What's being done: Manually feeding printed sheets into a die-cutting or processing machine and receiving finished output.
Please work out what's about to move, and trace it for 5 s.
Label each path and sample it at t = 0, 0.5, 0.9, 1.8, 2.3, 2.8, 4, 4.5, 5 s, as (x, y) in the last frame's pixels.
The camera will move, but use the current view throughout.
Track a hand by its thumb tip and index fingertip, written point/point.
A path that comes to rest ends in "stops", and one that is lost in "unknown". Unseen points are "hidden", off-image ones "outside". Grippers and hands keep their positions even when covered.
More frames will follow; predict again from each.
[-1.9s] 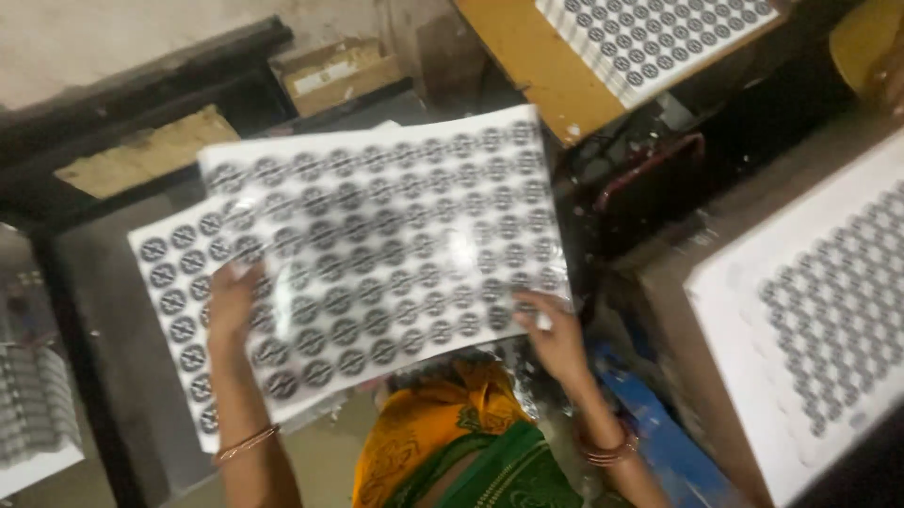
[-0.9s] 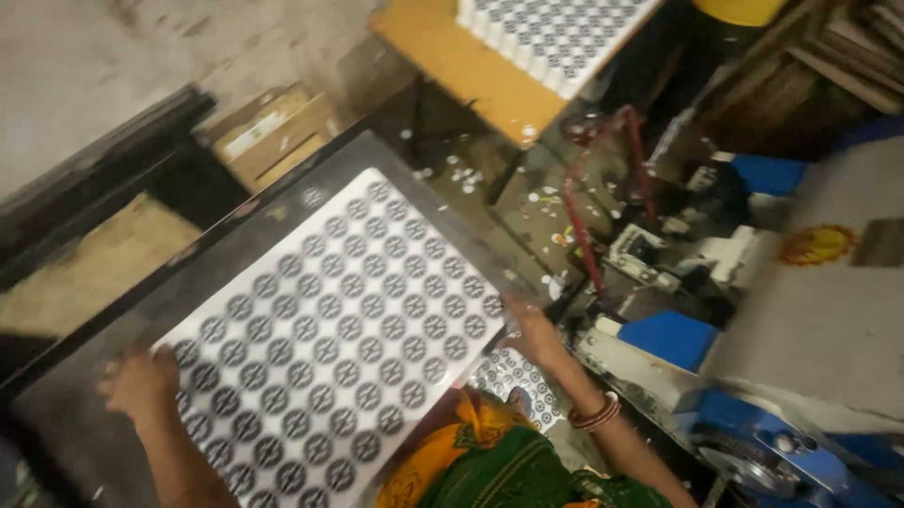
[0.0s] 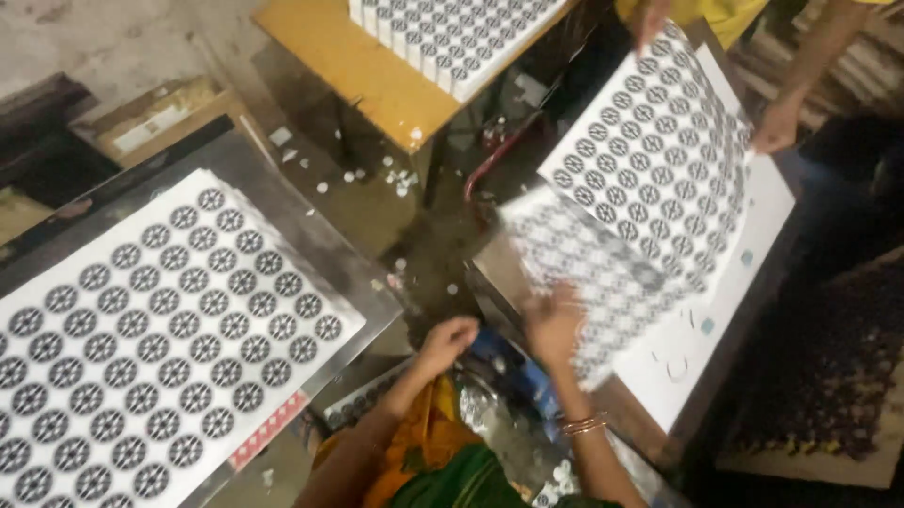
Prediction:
printed sticker sheet: (593, 282) (188, 310) (113, 357) (195, 296) (195, 296) (195, 296) hidden hidden hidden
printed sticker sheet: (653, 158) (653, 158) hidden hidden (721, 289) (391, 291) (76, 330) (155, 313) (155, 313)
printed sticker sheet: hidden hidden hidden outside outside outside hidden hidden (547, 262)
left hand: (471, 336)/(474, 325) (86, 352)/(86, 354) outside unknown
right hand: (534, 306)/(559, 292) (329, 343)/(326, 324) (289, 367)/(295, 300) (483, 346)/(485, 344) (674, 299)/(688, 305) (397, 349)/(399, 317) (363, 344)/(376, 300) (800, 378)/(767, 384) (462, 318)/(480, 300)

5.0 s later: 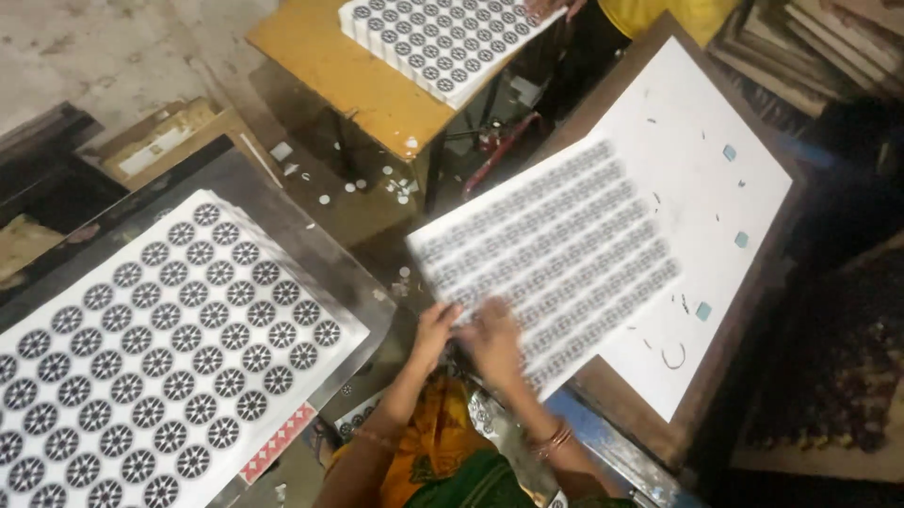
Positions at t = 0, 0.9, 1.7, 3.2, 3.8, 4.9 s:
printed sticker sheet: (548, 265) (148, 383) (207, 346) (178, 362) (168, 351) (172, 353)
left hand: (454, 311)/(453, 305) outside outside outside (123, 370)/(98, 380) (70, 374)/(19, 363)
right hand: (469, 328)/(486, 309) (347, 374)/(334, 300) (350, 282)/(376, 277) (142, 387)/(142, 334) (320, 288)/(345, 267) (327, 290)/(350, 276)

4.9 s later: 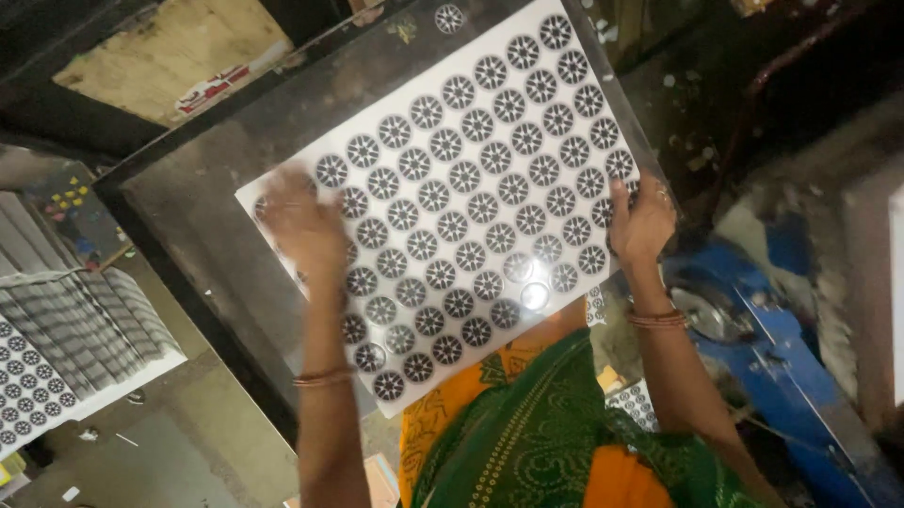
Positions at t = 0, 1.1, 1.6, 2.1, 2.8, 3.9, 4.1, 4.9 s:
printed sticker sheet: (445, 205) (436, 223) (523, 195) (604, 165) (604, 165) hidden hidden hidden
printed sticker sheet: hidden hidden hidden outside (565, 185) (416, 214) (447, 162) (447, 162)
left hand: (341, 192)/(298, 165) (232, 181)/(226, 202) unknown
right hand: (618, 183)/(640, 172) (649, 213)/(630, 217) (662, 258)/(661, 247) outside (719, 318)/(708, 292) (615, 271)/(647, 216) (677, 302)/(710, 270) outside

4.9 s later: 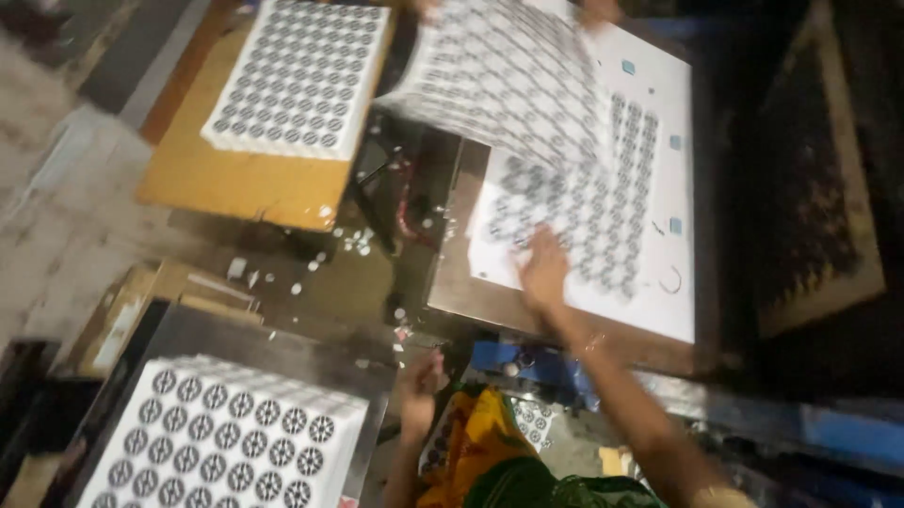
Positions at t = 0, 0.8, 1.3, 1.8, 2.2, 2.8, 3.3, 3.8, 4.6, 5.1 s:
printed sticker sheet: (579, 219) outside outside (213, 456) (213, 456) (213, 456) hidden hidden hidden hidden
printed sticker sheet: (508, 78) (508, 78) (508, 78) (508, 78) (508, 78) (380, 331) outside (222, 502) outside (221, 498)
left hand: (426, 367)/(427, 352) outside outside (184, 487)/(152, 486) (371, 383)/(358, 366) (293, 420)/(295, 426) outside outside outside outside
right hand: (511, 258)/(543, 234) outside/(265, 482) (333, 455)/(311, 403) (445, 378)/(441, 372) (736, 184)/(716, 188) (387, 413)/(373, 392) (293, 500)/(275, 464) (336, 431)/(313, 380) (279, 413)/(288, 378) (278, 420)/(292, 384)

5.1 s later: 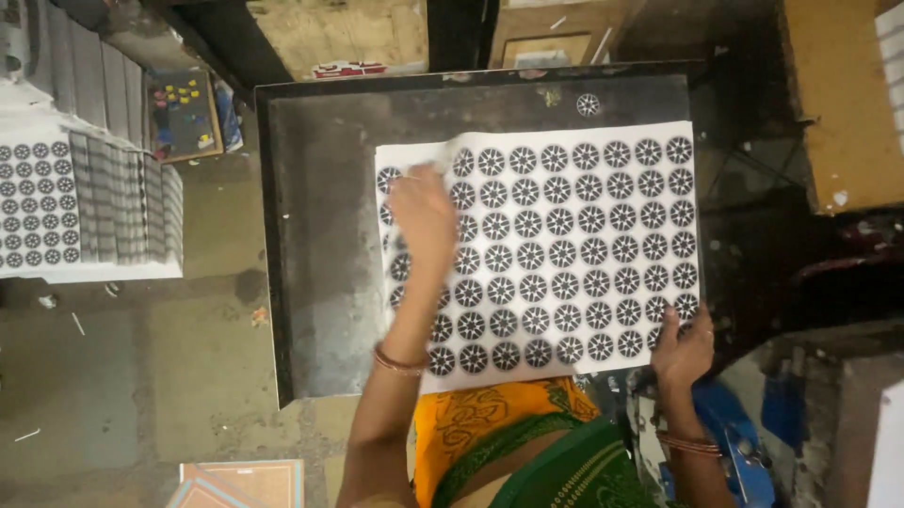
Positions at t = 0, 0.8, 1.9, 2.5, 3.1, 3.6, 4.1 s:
printed sticker sheet: (540, 254) (511, 247) (589, 243) (589, 243) hidden hidden hidden
printed sticker sheet: hidden hidden hidden (852, 438) (493, 265) (507, 269) (517, 244)
left hand: (431, 178)/(426, 166) (372, 169)/(368, 171) (601, 216)/(607, 204) (735, 384)/(729, 380) (359, 231)/(351, 217) (385, 154)/(383, 151) (477, 189)/(468, 177)
right hand: (669, 308)/(700, 301) (668, 299)/(694, 289) outside (779, 470)/(801, 445) (596, 369)/(617, 332) (639, 373)/(692, 326) (731, 438)/(759, 428)

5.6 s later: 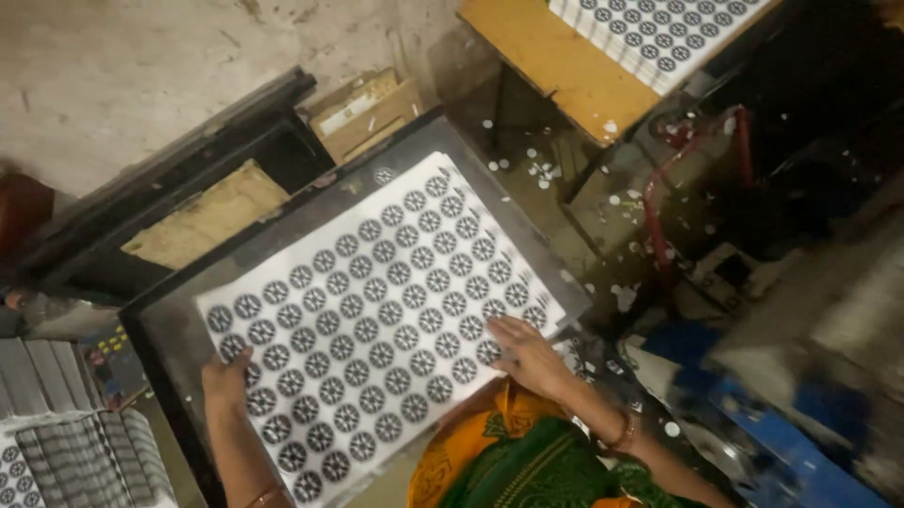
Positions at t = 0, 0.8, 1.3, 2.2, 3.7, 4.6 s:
printed sticker sheet: (370, 327) (390, 318) (440, 267) (440, 267) hidden hidden
printed sticker sheet: hidden hidden hidden (455, 273) (388, 319) (370, 314)
left hand: (248, 350)/(241, 343) (253, 292)/(234, 288) (515, 282)/(515, 264) (324, 307)/(325, 298) (241, 307)/(237, 300) (219, 310)/(217, 303)
right hand: (492, 362)/(487, 333) (565, 334)/(579, 288) outside (554, 332)/(547, 311) (551, 320)/(553, 277) (551, 319)/(556, 287)

